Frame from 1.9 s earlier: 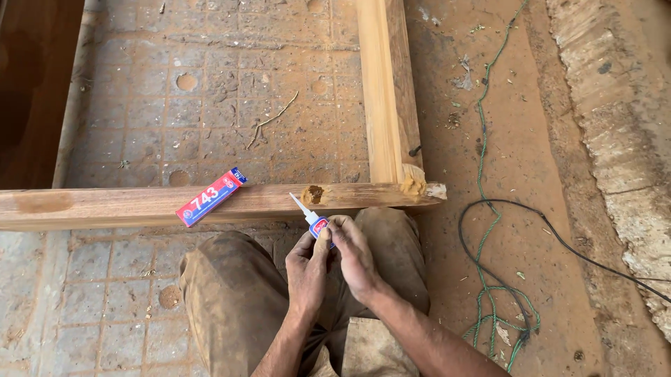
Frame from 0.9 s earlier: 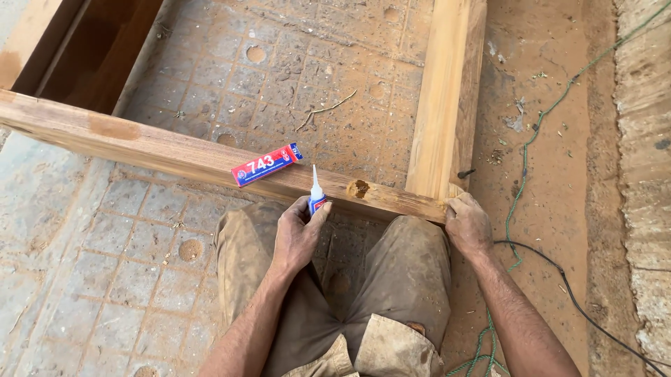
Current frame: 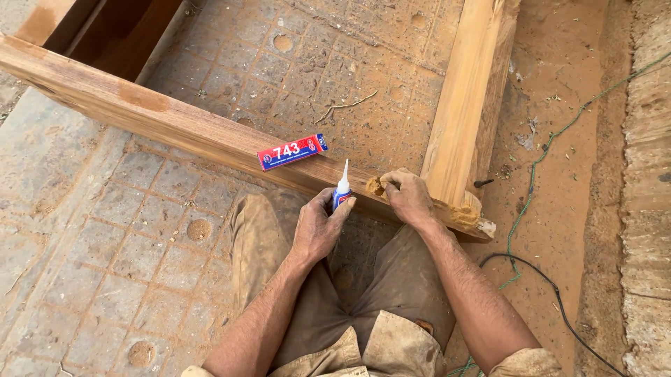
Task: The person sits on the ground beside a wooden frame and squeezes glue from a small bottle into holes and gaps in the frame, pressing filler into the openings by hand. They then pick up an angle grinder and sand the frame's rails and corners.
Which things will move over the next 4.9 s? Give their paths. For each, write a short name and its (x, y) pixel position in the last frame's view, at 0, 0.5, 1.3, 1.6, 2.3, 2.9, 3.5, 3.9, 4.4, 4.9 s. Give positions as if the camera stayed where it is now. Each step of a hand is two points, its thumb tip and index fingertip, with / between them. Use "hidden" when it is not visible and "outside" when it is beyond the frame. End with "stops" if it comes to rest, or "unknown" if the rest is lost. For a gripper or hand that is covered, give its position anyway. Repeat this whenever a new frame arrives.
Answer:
right hand: (386, 183)/(382, 180) (387, 182)/(383, 179) (471, 214)/(476, 210) (470, 226)/(484, 204) (467, 218)/(468, 212) (384, 190)/(381, 185) (389, 190)/(386, 185) (390, 185)/(387, 181) (392, 181)/(390, 177) (393, 192)/(399, 179)

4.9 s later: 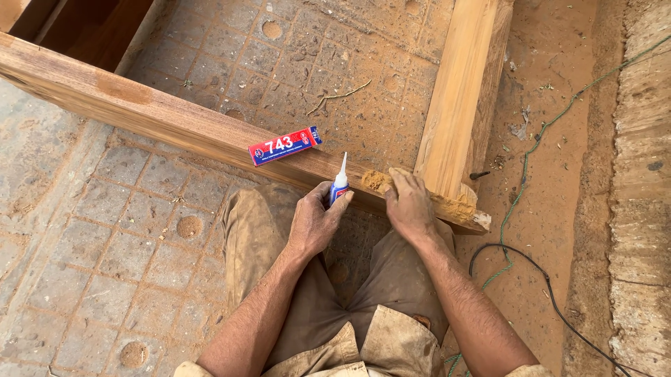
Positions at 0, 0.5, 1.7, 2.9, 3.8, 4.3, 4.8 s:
small blue and white glue bottle: (340, 186) (339, 187) (339, 187) (355, 212) (357, 216) stops
black glue bottle cap: (478, 175) (478, 175) hidden (382, 202) (377, 209) (389, 205) (389, 207)
left hand: (350, 196)/(342, 193) (349, 195)/(342, 188) (350, 196)/(343, 190) (364, 222)/(359, 204) (365, 229)/(363, 210) stops
right hand: (388, 187)/(394, 173) (366, 202)/(384, 177) (472, 172)/(494, 159) (395, 197)/(392, 194) (380, 198)/(392, 206) (382, 210)/(382, 208) (380, 210)/(382, 210)

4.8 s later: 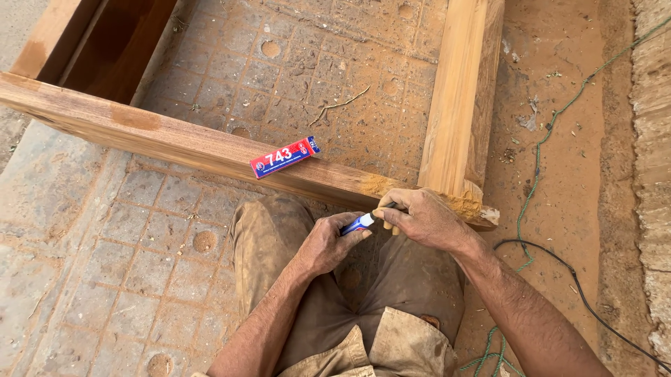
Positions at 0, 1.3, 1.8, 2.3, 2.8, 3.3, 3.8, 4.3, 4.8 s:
small blue and white glue bottle: (359, 223) (362, 223) (363, 225) (366, 232) (365, 229) (364, 231) (369, 219) (399, 213) (393, 176)
red and blue 743 glue box: (284, 157) (284, 157) (284, 157) (284, 157) (284, 157) (284, 157) (284, 157) (292, 144) (342, 197)
black glue bottle cap: (387, 209) (388, 208) (390, 212) (396, 223) (393, 217) (396, 218) (407, 212) (435, 210) (447, 181)
left hand: (369, 235)/(365, 216) (370, 236)/(368, 222) (372, 236)/(370, 221) (377, 243)/(372, 226) (375, 240)/(373, 222) (373, 243)/(371, 225) (371, 228)/(362, 202) (299, 159)/(285, 140) (355, 221)/(341, 186)
right hand: (378, 213)/(381, 213) (374, 209)/(384, 216) (376, 216)/(384, 221) (384, 226)/(390, 228) (382, 222)/(387, 227) (382, 223)/(384, 222) (391, 211)/(396, 217) (423, 211)/(420, 211) (436, 182)/(429, 173)

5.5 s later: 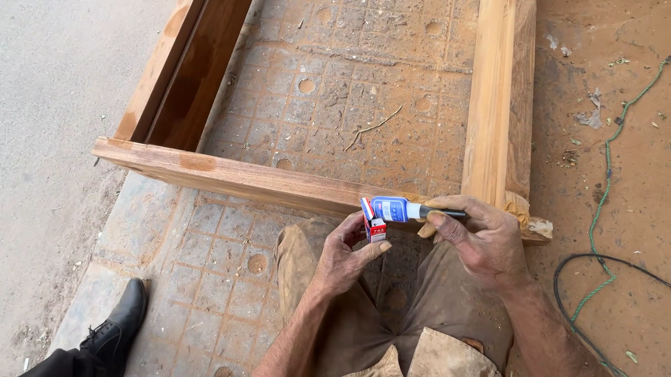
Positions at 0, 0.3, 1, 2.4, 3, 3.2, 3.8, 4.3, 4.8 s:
small blue and white glue bottle: (394, 209) (399, 223) hidden hidden hidden hidden hidden hidden hidden
red and blue 743 glue box: (372, 222) (375, 229) (387, 235) (393, 255) (343, 228) (339, 229) (334, 224) (334, 230) (319, 201)
left hand: (388, 247)/(378, 210) (390, 252)/(381, 215) (400, 257)/(388, 219) (393, 271)/(388, 235) (361, 240)/(341, 215) (358, 242)/(337, 218) (353, 242)/(333, 221) (350, 245)/(332, 223) (334, 209)/(319, 187)
right hand: (435, 221)/(431, 208) (437, 223)/(429, 215) (419, 218)/(412, 206) (414, 252)/(409, 250) (403, 209)/(432, 193) (364, 225)/(384, 198) (384, 214)/(414, 190) (413, 211)/(431, 202) (480, 232)/(496, 208)

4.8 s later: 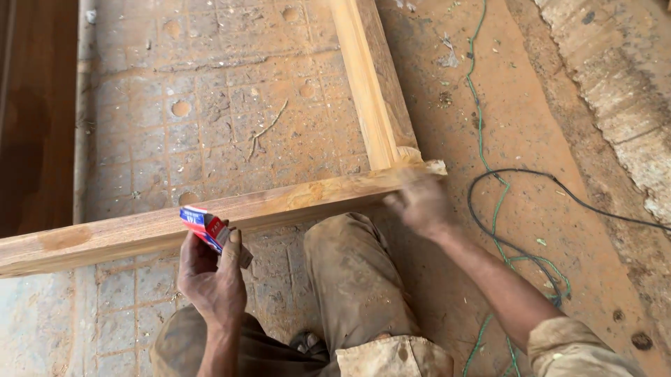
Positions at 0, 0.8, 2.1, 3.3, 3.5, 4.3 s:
red and blue 743 glue box: (213, 234) (142, 243) hidden hidden hidden hidden
left hand: (233, 234)/(208, 219) (178, 248)/(133, 232) unknown
right hand: (390, 195)/(397, 168) (309, 198)/(320, 173) unknown

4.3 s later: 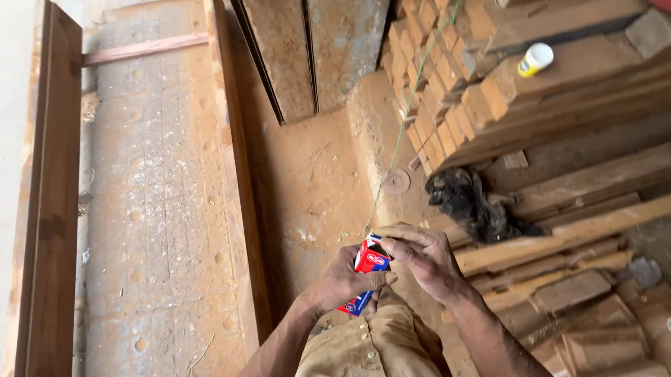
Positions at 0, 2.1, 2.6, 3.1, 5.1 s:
red and blue 743 glue box: (366, 274) outside hidden hidden hidden
right hand: (389, 245)/(377, 234) outside unknown

